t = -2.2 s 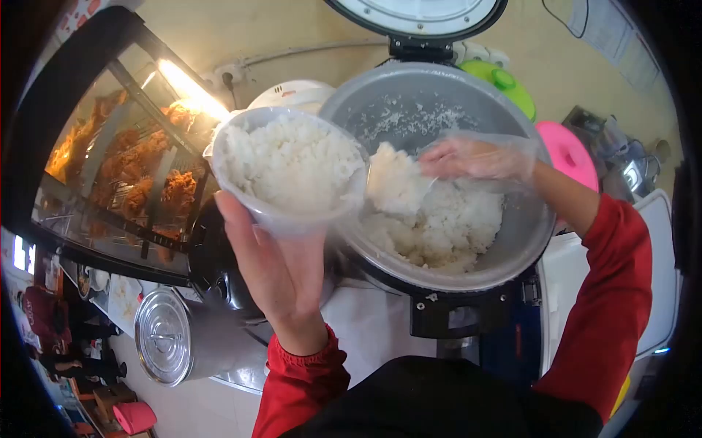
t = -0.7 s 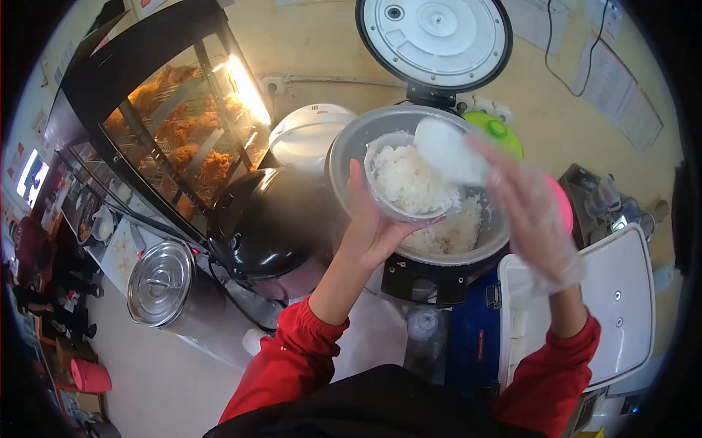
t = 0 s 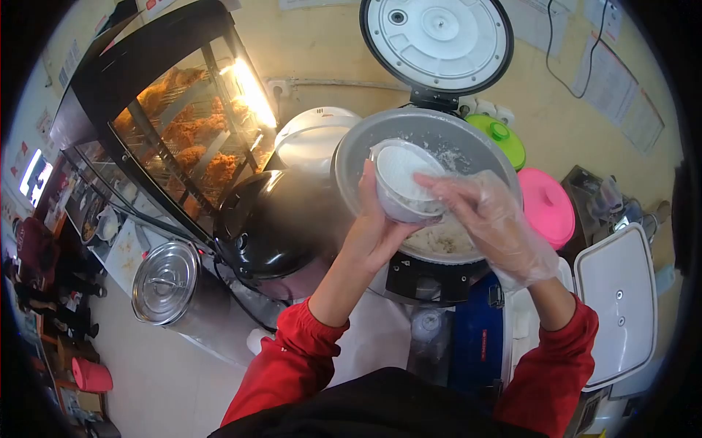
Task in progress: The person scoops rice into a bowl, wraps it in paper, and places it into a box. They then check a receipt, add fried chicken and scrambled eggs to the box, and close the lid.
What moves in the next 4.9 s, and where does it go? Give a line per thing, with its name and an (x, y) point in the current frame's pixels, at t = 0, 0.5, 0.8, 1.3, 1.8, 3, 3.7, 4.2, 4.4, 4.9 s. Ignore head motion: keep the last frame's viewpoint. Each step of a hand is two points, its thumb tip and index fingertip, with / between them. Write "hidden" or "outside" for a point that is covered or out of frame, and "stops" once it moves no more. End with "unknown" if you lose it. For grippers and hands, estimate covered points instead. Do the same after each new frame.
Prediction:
plastic-lined white bowl: (408, 183) (397, 247) (403, 343) (399, 356) (358, 347) (415, 364) (430, 363) stops
white rice paddle: (408, 172) (414, 193) (417, 205) stops
rice portion in white wrapping paper: (373, 334) (373, 334) (373, 334) (373, 334) (373, 334) (373, 334) (349, 354) (354, 352) (351, 353) (345, 353)
left hand: (361, 158)/(410, 154) (301, 236)/(385, 205) (348, 339)/(353, 309) (346, 381)/(335, 346) (345, 383)/(323, 343) (327, 395)/(334, 386) (329, 386)/(331, 384) (321, 364)/(325, 357) (307, 375)/(314, 368) (306, 348)/(302, 352)
right hand: (451, 190)/(435, 179) (462, 204)/(435, 200) (434, 322)/(394, 315) (420, 354)/(412, 341) (338, 343)/(344, 330) (399, 375)/(397, 356) (394, 371)/(393, 361) (396, 382)/(393, 365) (398, 391)/(391, 380) (389, 362)/(389, 366)

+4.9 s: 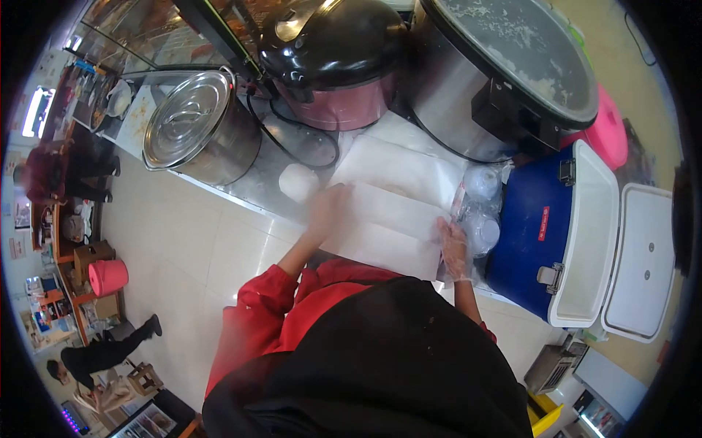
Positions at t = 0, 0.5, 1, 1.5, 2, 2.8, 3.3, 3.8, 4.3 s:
rice portion in white wrapping paper: (393, 203) (392, 204) (390, 193) (393, 190) (372, 192) (379, 207) (389, 199) (398, 188) (400, 190)
left hand: (351, 190)/(344, 196) (340, 218)/(338, 203) (348, 171)/(345, 171) (370, 152)/(370, 148) (389, 249)/(392, 210) (373, 222)/(385, 199) (365, 200)/(367, 193) (378, 183)/(384, 159) (376, 190)/(379, 179)
right hand: (440, 220)/(436, 227) (392, 241)/(391, 211) (385, 232)/(384, 200) (420, 166)/(430, 137) (407, 168)/(408, 160) (386, 224)/(392, 197) (421, 226)/(417, 218) (420, 191)/(430, 172) (422, 211)/(424, 196)

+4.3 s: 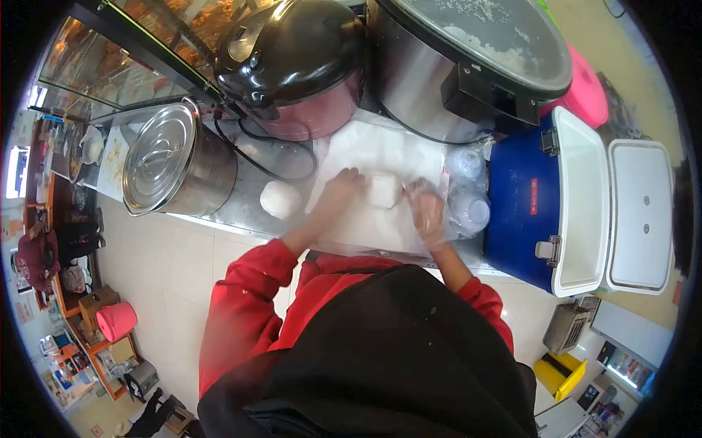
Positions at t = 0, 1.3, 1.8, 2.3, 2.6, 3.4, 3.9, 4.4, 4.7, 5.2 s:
rice portion in white wrapping paper: (383, 191) (372, 184) (312, 194) (251, 217) (276, 194) (573, 243) (361, 215) (170, 193) (129, 188) (101, 179)
steel pot lid: (159, 159) (159, 159) (159, 159) (159, 159) (159, 159) (159, 159) (159, 159) (156, 161) (213, 145) (407, 165)
left hand: (360, 192)/(361, 180) (361, 219)/(359, 211) (312, 210)/(310, 179) (242, 206)/(237, 200) (283, 193)/(270, 175) (574, 256)/(564, 199) (383, 191)/(357, 166) (184, 251)/(170, 239) (131, 195)/(112, 173) (98, 187)/(105, 158)
right hand: (409, 204)/(409, 188) (355, 185)/(380, 167) (296, 208)/(311, 163) (283, 244)/(278, 195) (405, 238)/(414, 185) (565, 269)/(592, 222) (407, 215)/(409, 188) (148, 159)/(150, 152) (191, 153)/(197, 131) (405, 161)/(411, 154)

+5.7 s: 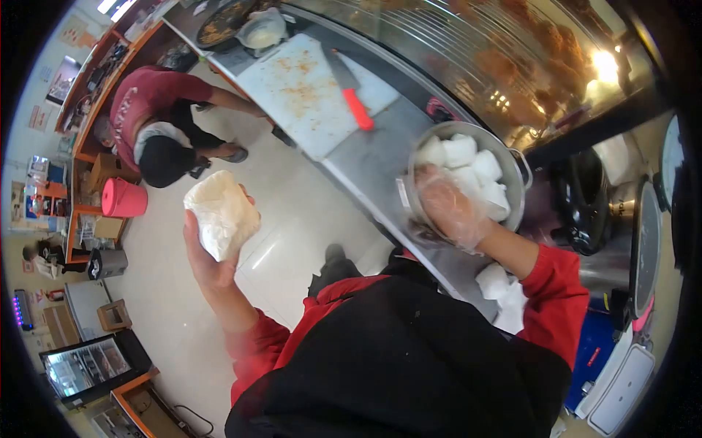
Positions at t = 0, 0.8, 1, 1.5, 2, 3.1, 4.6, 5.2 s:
rice portion in white wrapping paper: (223, 214) (171, 231) (152, 262) (108, 307) (81, 260) (72, 125) (141, 5) outside
paper-wrapped rice packet: (435, 186) (423, 163) (292, 186) (140, 251) (102, 217) (98, 111) (139, 22) outside
left hand: (179, 212)/(217, 181) (148, 237)/(172, 207) (135, 269)/(149, 240) (103, 312)/(106, 296) (77, 264)/(81, 256) (68, 126)/(73, 122) (139, 5)/(147, 1) outside
right hand: (433, 204)/(420, 186) (444, 190)/(443, 128) (320, 152)/(289, 151) (132, 233)/(135, 239) (99, 206)/(100, 211) (98, 103)/(100, 105) (137, 19)/(142, 18) outside

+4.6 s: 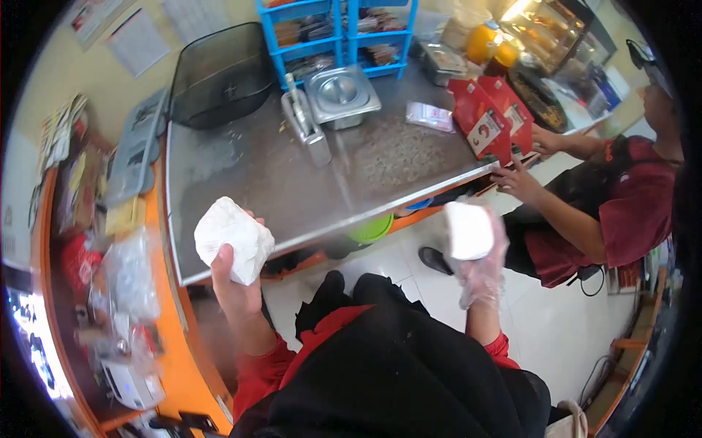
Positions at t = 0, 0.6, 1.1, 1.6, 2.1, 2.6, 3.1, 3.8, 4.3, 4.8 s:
rice portion in white wrapping paper: (234, 240) (522, 41) hidden hidden hidden hidden hidden hidden hidden hidden
paper-wrapped rice packet: (468, 230) (564, 96) hidden hidden hidden hidden hidden hidden hidden hidden
printed receipt: (158, 431) (158, 431) (158, 431) (158, 431) (158, 431) (158, 431) (158, 433) outside outside (288, 246)
left hand: (220, 248)/(224, 206) (531, 61)/(525, 32) (485, 146)/(492, 134) (541, 89)/(534, 86) (407, 241)/(386, 215) (247, 415)/(234, 407) outside outside outside (311, 312)/(270, 264)
right hand: (496, 212)/(477, 203) (573, 90)/(569, 88) (510, 121)/(508, 122) (560, 105)/(554, 103) (454, 78)/(431, 78) (166, 377)/(179, 382) (156, 432)/(149, 419) outside outside/(113, 427) (282, 185)/(311, 120)

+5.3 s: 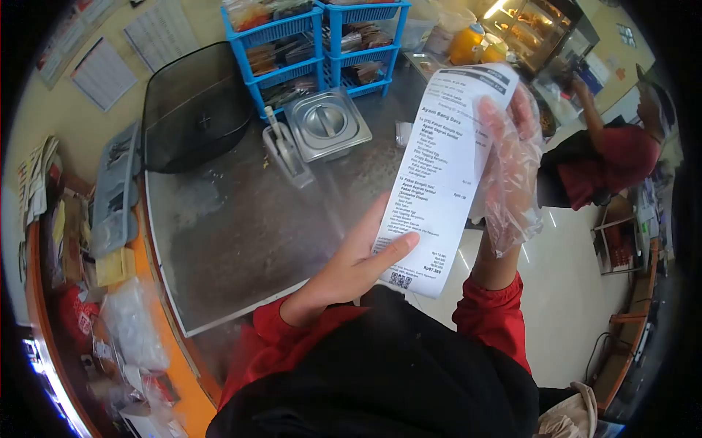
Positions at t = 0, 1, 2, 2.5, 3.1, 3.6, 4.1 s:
printed receipt: (441, 181) (434, 19) (403, 25) (402, 21) (439, 32) (457, 32) (456, 27)
left hand: (417, 235)/(416, 190) (437, 35)/(407, 24) (409, 48)/(379, 32) (412, 46)/(377, 30) (443, 49)/(404, 29) (449, 41)/(424, 31) (449, 38)/(423, 27)
right hand: (490, 102)/(497, 75) (387, 29)/(382, 24) (396, 30)/(389, 26) (410, 20)/(400, 15) (475, 77)/(470, 84) (470, 113)/(463, 118) (473, 119)/(469, 120)

